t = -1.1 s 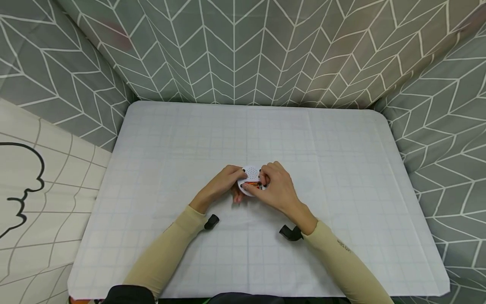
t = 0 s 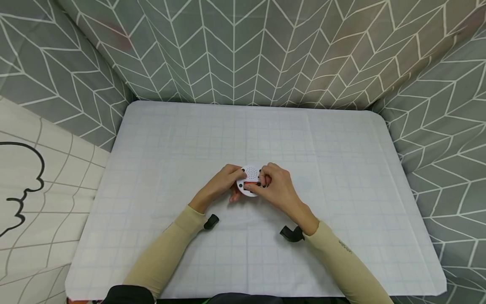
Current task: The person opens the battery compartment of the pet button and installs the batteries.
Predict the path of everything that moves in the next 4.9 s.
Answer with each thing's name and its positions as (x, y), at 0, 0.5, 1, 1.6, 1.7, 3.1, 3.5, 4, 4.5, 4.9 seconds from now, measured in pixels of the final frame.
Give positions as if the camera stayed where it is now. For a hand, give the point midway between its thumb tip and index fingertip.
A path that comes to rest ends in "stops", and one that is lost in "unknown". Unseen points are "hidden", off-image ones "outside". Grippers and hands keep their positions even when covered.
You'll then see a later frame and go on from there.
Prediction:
white battery cover: hidden hidden (281, 182) (284, 180) (284, 180) (274, 186) (264, 187) (257, 189) stops
right hand: (255, 188) (263, 183) (279, 180) (283, 182) (283, 183) (273, 188) (263, 190) (255, 192) stops

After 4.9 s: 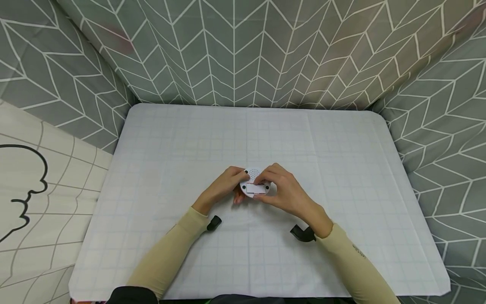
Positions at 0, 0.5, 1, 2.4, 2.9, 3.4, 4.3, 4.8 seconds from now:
pink and white pet button: (255, 182) (256, 183) (256, 183) (255, 182) (255, 182) (254, 181) (252, 174) (251, 170)
left hand: (248, 183) (250, 184) (249, 184) (249, 183) (248, 183) (250, 180) (248, 170) (248, 170)
right hand: (254, 193) (255, 193) (256, 190) (255, 182) (257, 178) (262, 180) (263, 177) (264, 176)

